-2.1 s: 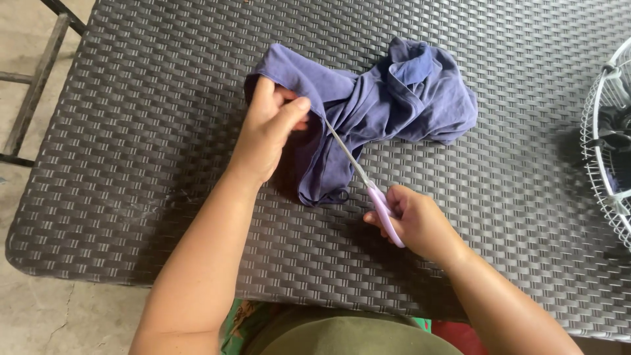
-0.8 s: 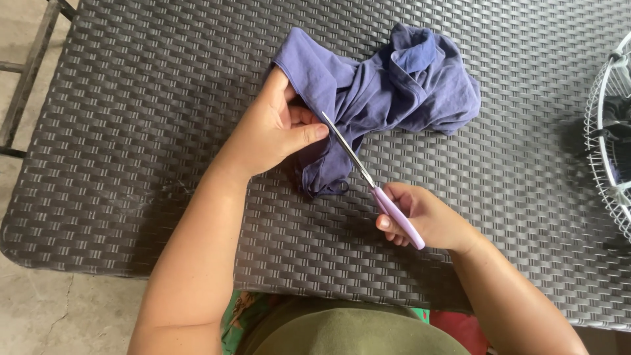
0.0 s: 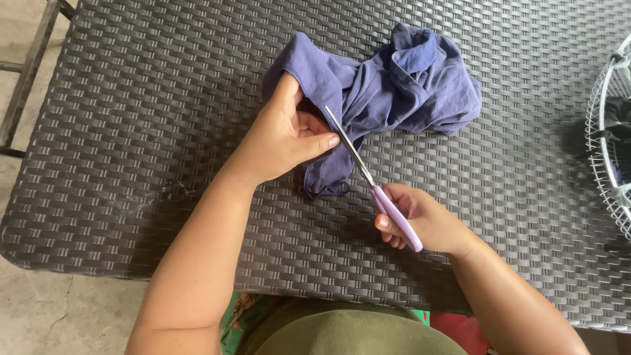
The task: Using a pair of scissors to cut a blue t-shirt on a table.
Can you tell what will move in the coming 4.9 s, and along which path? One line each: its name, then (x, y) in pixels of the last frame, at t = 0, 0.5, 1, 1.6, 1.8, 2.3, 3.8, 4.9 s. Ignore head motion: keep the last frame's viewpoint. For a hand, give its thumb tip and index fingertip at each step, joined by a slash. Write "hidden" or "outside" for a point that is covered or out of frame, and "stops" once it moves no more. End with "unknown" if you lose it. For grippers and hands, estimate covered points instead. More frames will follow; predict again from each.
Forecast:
left hand: (337, 137)/(328, 76) (339, 144)/(330, 77) (345, 149)/(332, 71) (331, 119)/(320, 66) (340, 138)/(337, 85) (339, 143)/(335, 83) (331, 120)/(336, 89) (347, 157)/(350, 122)

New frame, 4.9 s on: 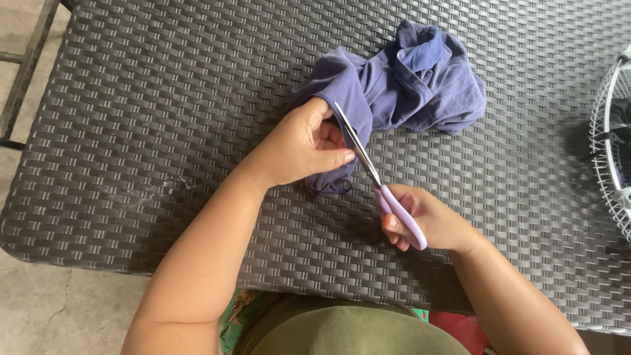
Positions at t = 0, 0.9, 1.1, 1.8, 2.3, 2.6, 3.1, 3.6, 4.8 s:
scissors with lilac handles: (380, 185) (379, 180) (377, 185) (379, 184) (376, 178) (380, 177) (382, 182) (380, 182) (391, 178)
blue t-shirt: (394, 90) (393, 94) (392, 94) (397, 90) (397, 94) (396, 94) (396, 93) (396, 90) (383, 80)
left hand: (351, 156)/(355, 120) (335, 120)/(339, 95) (335, 128)/(338, 97) (356, 160)/(363, 118) (332, 110)/(336, 107) (341, 120)/(343, 98) (352, 147)/(356, 122) (355, 162)/(356, 136) (313, 73)/(300, 44)
right hand: (383, 219)/(386, 217) (379, 208)/(390, 209) (377, 218)/(389, 216) (384, 217)/(384, 215) (375, 211)/(391, 211) (378, 207)/(393, 206) (383, 214)/(388, 213) (384, 214)/(387, 214) (388, 213)/(397, 210)

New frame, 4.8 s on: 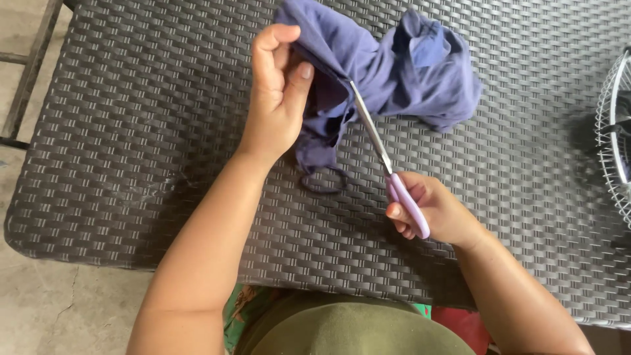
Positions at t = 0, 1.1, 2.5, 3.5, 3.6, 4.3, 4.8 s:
scissors with lilac handles: (390, 174) (376, 182) (383, 181) (379, 173) (378, 170) (380, 177) (381, 176)
left hand: (312, 67)/(299, 38) (299, 85)/(319, 75) (347, 139)/(346, 113) (331, 102)/(335, 81) (337, 109)/(338, 81) (345, 130)/(349, 89) (352, 137)/(354, 97)
right hand: (388, 208)/(397, 206) (377, 213)/(389, 213) (387, 214)/(395, 213) (377, 206)/(394, 206) (375, 205)/(391, 204) (380, 210)/(389, 208) (388, 207)/(388, 210)

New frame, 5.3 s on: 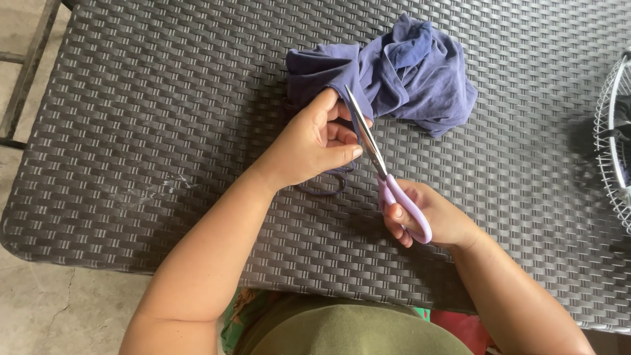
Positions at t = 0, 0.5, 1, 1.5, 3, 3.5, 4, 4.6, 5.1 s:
left hand: (360, 151)/(365, 106) (317, 91)/(329, 84) (335, 108)/(332, 87) (313, 87)/(304, 69) (350, 126)/(329, 57) (350, 129)/(323, 57) (359, 140)/(332, 66) (372, 161)/(356, 78) (341, 101)/(336, 72)
right hand: (393, 206)/(390, 210) (382, 208)/(391, 210) (375, 207)/(390, 209) (375, 207)/(392, 209) (385, 208)/(388, 206) (384, 210)/(395, 212) (388, 207)/(389, 209) (398, 206)/(394, 204) (381, 205)/(383, 204)

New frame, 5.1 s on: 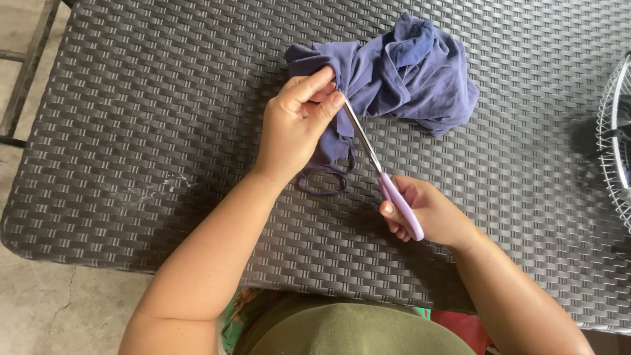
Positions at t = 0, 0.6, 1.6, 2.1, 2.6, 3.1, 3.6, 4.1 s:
scissors with lilac handles: (381, 173) (382, 173) (387, 171) (394, 169) (399, 166) (376, 177) (371, 181) (368, 183)
blue t-shirt: (391, 80) (391, 81) (394, 79) (396, 81) (416, 39) (369, 49) (372, 63) (371, 62)
thin blue fabric strip: hidden hidden hidden hidden outside (272, 53) (266, 99) (280, 89)
left hand: (341, 100)/(336, 71) (333, 108)/(319, 55) (359, 142)/(346, 75) (338, 106)/(334, 77) outside (304, 52)/(305, 48) (317, 95)/(310, 86) (304, 112)/(331, 75)
right hand: (381, 204)/(383, 204) (385, 203)/(388, 207) (395, 204)/(390, 206) (392, 205)/(399, 206) (392, 202)/(396, 201) (376, 209)/(384, 211) (373, 213)/(382, 215) (369, 219)/(382, 217)

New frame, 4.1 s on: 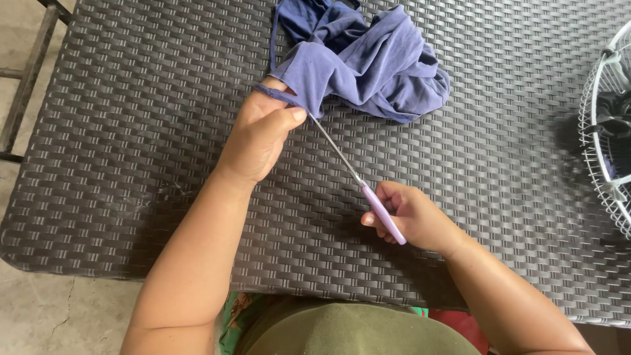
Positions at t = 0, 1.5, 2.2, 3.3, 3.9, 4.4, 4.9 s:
scissors with lilac handles: (362, 182) (373, 184) (378, 189) (402, 49) (538, 45) (347, 56) (515, 47)
blue t-shirt: (360, 62) (363, 66) (363, 66) (351, 65) (428, 77) (438, 66) (438, 66)
thin blue fabric strip: (271, 91) (278, 90) (284, 94) (285, 77) (268, 72) (316, 86) (266, 80)
left hand: (295, 113)/(321, 76) (322, 128)/(325, 85) (329, 139)/(330, 86) (306, 124)/(297, 101) (263, 78)/(263, 79) (306, 95)/(316, 93) (47, 78)/(45, 67)
right hand: (364, 218)/(377, 216) (377, 216)/(382, 216) (382, 223)/(391, 217) (371, 95)/(405, 77) (485, 64)/(512, 59) (328, 115)/(316, 85) (464, 96)/(470, 88)

